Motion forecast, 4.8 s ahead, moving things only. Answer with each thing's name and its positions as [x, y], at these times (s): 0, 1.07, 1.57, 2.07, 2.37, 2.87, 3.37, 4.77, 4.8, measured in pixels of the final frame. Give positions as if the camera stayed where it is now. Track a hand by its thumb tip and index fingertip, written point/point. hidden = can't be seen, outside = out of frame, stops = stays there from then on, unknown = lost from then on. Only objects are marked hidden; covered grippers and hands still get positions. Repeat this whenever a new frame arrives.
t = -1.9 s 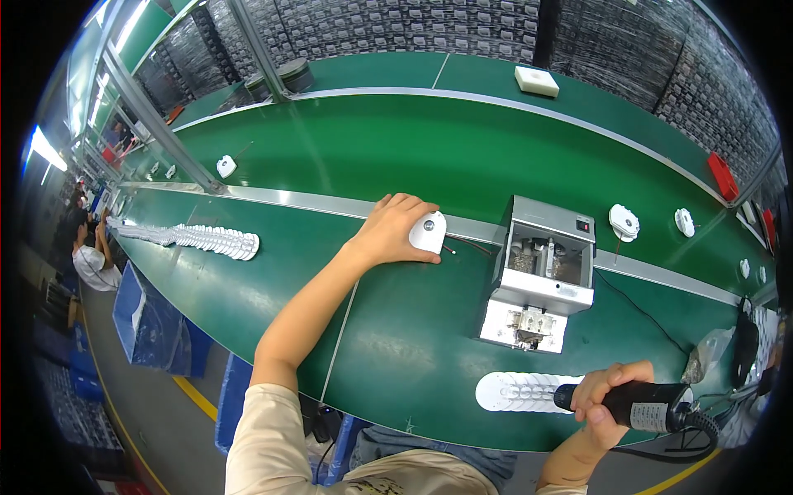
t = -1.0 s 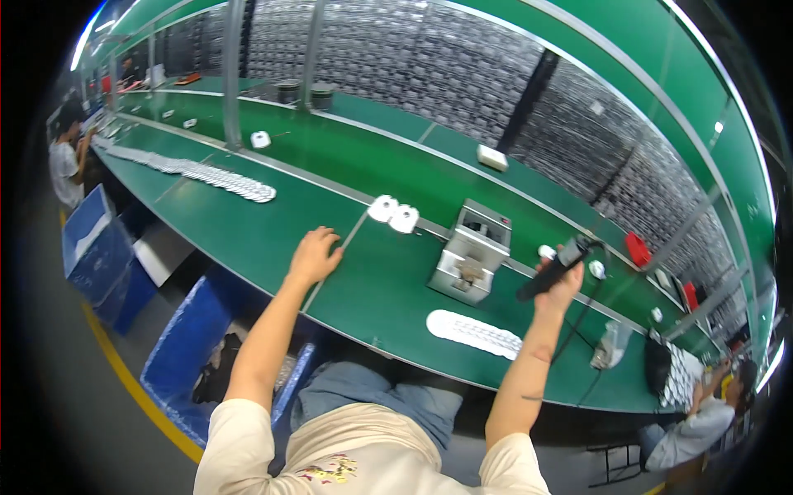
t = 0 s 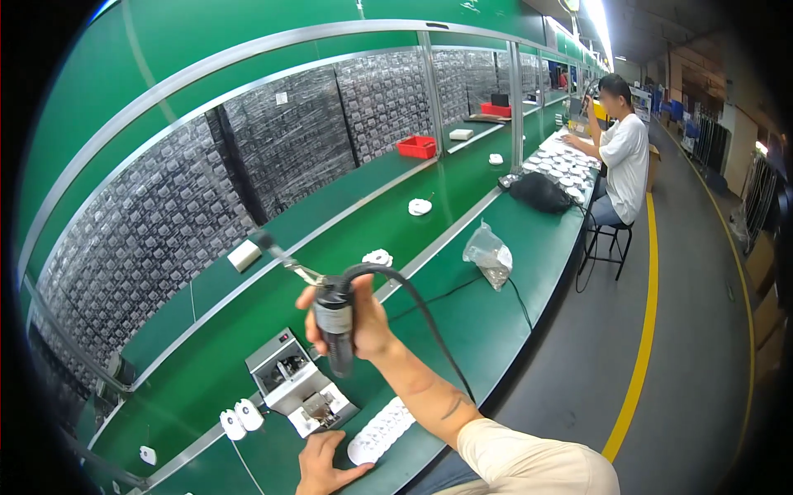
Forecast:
black electric screwdriver: [335, 322] [344, 316] [339, 315] [372, 307] [364, 306] [354, 314] [366, 310] [357, 322] [349, 327]
white plastic housing with wire: [147, 455] [147, 455] [147, 455] [147, 455] [147, 455] [173, 429] [204, 433] [217, 436] [217, 436]
left hand: [370, 466]/[342, 438] [310, 450]/[310, 456] [304, 449]/[305, 451] [259, 436]/[266, 446] [177, 430]/[159, 431] [183, 427]/[166, 423] [215, 435]/[197, 420] [193, 445]/[196, 440] [194, 444]/[198, 440]
right hand: [369, 274]/[303, 304] [349, 262]/[308, 300] [334, 269]/[310, 294] [359, 256]/[336, 279] [356, 249]/[328, 276] [349, 258]/[323, 281] [355, 254]/[327, 276] [344, 256]/[306, 282] [343, 258]/[306, 286]

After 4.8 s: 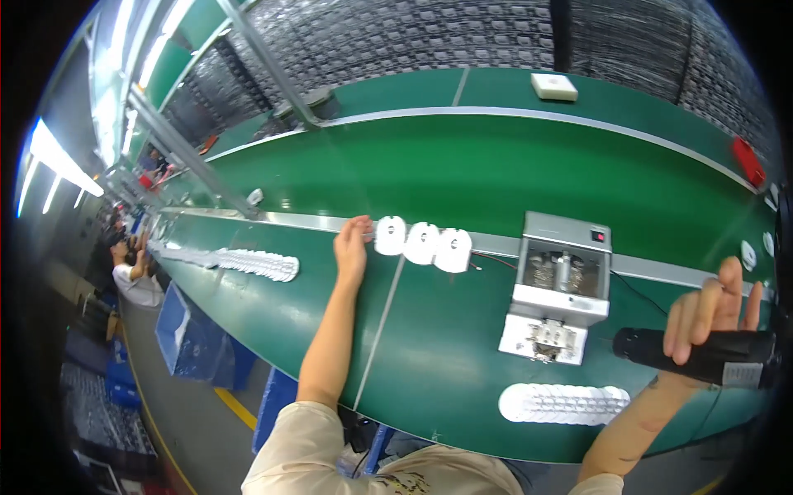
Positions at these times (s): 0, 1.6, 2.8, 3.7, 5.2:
black electric screwdriver: [700, 354] [688, 358] [697, 316] [720, 343] [713, 363]
white plastic housing with wire: [255, 196] [255, 196] [255, 196] [255, 196] [329, 201]
left hand: [358, 221]/[367, 219] [374, 224]/[366, 212] [354, 217]/[358, 212] [370, 227]/[373, 222] [329, 202]/[313, 193]
right hand: [755, 282]/[721, 264] [743, 315]/[733, 318] [745, 294]/[662, 285] [754, 374]/[710, 328] unknown

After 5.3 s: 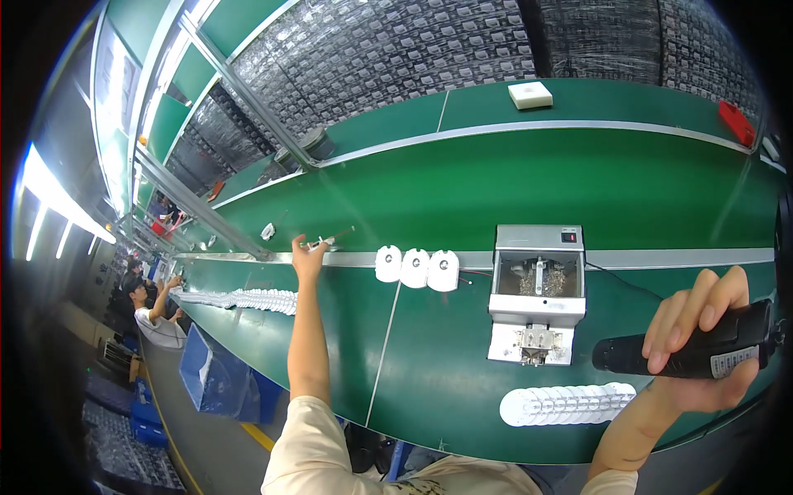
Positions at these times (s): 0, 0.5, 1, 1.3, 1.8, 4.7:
black electric screwdriver: [688, 350] [708, 378] [689, 356] [669, 329] [654, 325] hidden
white plastic housing with wire: [318, 244] [342, 256] [364, 263] stops
left hand: [322, 240]/[306, 234] [354, 249]/[335, 235] [342, 246]/[349, 242] [324, 255]/[330, 251] [334, 253]/[337, 250] [341, 256]/[339, 252]

